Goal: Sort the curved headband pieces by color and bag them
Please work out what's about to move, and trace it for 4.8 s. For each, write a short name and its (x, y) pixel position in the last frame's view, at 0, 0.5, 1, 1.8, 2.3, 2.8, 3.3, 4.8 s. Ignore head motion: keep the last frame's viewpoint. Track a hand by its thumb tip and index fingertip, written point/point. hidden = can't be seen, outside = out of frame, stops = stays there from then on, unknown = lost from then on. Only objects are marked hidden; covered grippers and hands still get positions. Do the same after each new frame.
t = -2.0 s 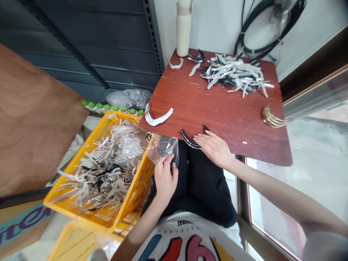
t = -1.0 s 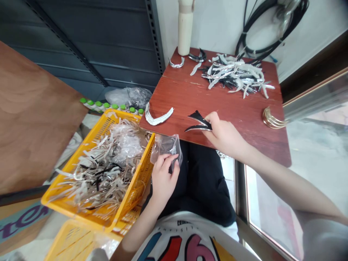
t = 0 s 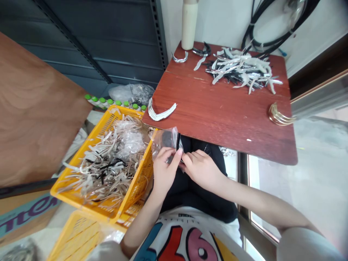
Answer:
bunch of black curved headband pieces: (180, 151) (181, 155) (184, 164) (187, 160) (192, 160) (191, 154) (186, 157) hidden
clear plastic bag: (165, 142) (165, 143) (165, 143) (166, 145) (164, 145) (166, 150) (163, 157) (162, 161)
left hand: (180, 152)/(181, 153) (180, 153)/(180, 158) (180, 153)/(181, 155) (176, 151)/(180, 152) (177, 158)/(178, 156) (181, 165)/(182, 162) (179, 163)/(177, 151) (155, 147)/(159, 149)
right hand: (181, 162)/(183, 159) (182, 166)/(184, 159) (190, 170)/(188, 167) (189, 159)/(191, 161) (195, 156)/(199, 160) (184, 156)/(185, 159) (185, 159)/(184, 161) (161, 154)/(161, 155)

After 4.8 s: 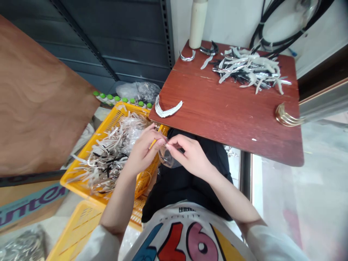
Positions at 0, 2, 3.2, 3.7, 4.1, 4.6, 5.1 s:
right hand: (168, 148)/(168, 149) (182, 144)/(157, 153) unknown

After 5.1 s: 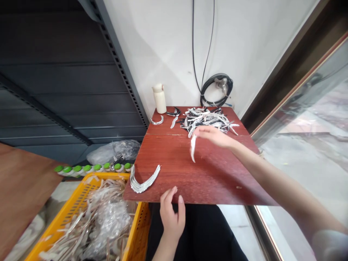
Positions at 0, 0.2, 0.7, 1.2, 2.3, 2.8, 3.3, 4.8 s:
white curved headband piece: (193, 146) (196, 186) (189, 191) (185, 192) (186, 193) (186, 193) (186, 193) hidden
white curved headband piece: hidden hidden hidden (196, 111) (182, 188) (188, 191) (188, 191) hidden
white curved headband piece: hidden hidden hidden hidden hidden (191, 114) (192, 105) (180, 178)
left hand: (177, 198)/(175, 189) (181, 197)/(181, 187) (186, 194)/(188, 189) (186, 194)/(188, 191) (186, 195)/(183, 187) (186, 195)/(188, 191) (185, 195)/(187, 191) (186, 195)/(185, 189)
right hand: (194, 133)/(193, 138) (188, 176)/(190, 181) (196, 124)/(192, 122) (199, 115)/(198, 116) (187, 190)/(188, 190) (192, 116)/(192, 116) (193, 104)/(190, 106) (188, 171)/(189, 173)

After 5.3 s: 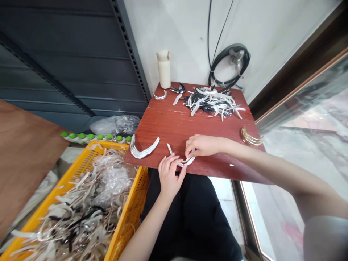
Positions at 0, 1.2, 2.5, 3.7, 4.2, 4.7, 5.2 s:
white curved headband piece: hidden hidden (224, 92) (193, 141) (181, 151) (180, 158) hidden
right hand: (189, 156)/(188, 160) (189, 159)/(189, 160) (225, 92)/(223, 94) (191, 128)/(188, 128) (188, 151)/(188, 150) (184, 157)/(183, 158) (227, 99)/(228, 98)

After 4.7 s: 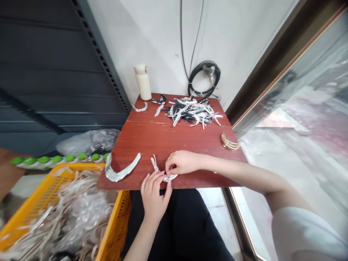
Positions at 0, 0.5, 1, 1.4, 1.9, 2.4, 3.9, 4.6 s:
white curved headband piece: hidden hidden (208, 102) (201, 107) (178, 141) (202, 165) (228, 198) (182, 159)
white curved headband piece: hidden hidden hidden (201, 108) (181, 139) (178, 140) stops
left hand: (168, 182)/(167, 177) (169, 182)/(170, 177) (169, 181)/(169, 176) (169, 181)/(170, 175) (169, 182)/(170, 175) (186, 186)/(185, 174) (219, 206)/(218, 207) (182, 193)/(176, 182)
right hand: (169, 173)/(168, 174) (207, 108)/(207, 107) (210, 102)/(211, 104) (203, 108)/(204, 110) (192, 127)/(195, 130) (218, 157)/(220, 156) (260, 215)/(262, 223) (195, 182)/(188, 181)

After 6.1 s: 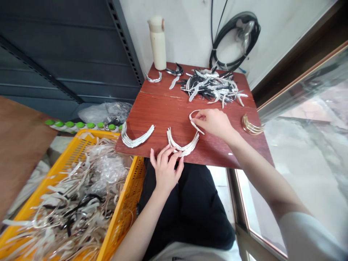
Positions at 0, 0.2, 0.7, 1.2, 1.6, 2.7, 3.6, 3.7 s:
white curved headband piece: (191, 117) (191, 115) (183, 128) (179, 143) (180, 147) hidden hidden hidden
clear plastic bag: hidden hidden hidden hidden hidden (110, 167) (33, 238) (49, 232)
left hand: (180, 159)/(181, 154) (180, 159)/(181, 154) (179, 159)/(181, 154) (179, 159)/(181, 154) (179, 159)/(181, 153) (113, 165)/(108, 167) outside outside
right hand: (193, 120)/(195, 122) (192, 122)/(194, 121) (196, 127)/(193, 130) (188, 141)/(186, 144) (189, 143)/(186, 146) (180, 197)/(171, 197) (122, 196)/(117, 197) (116, 199)/(108, 202)

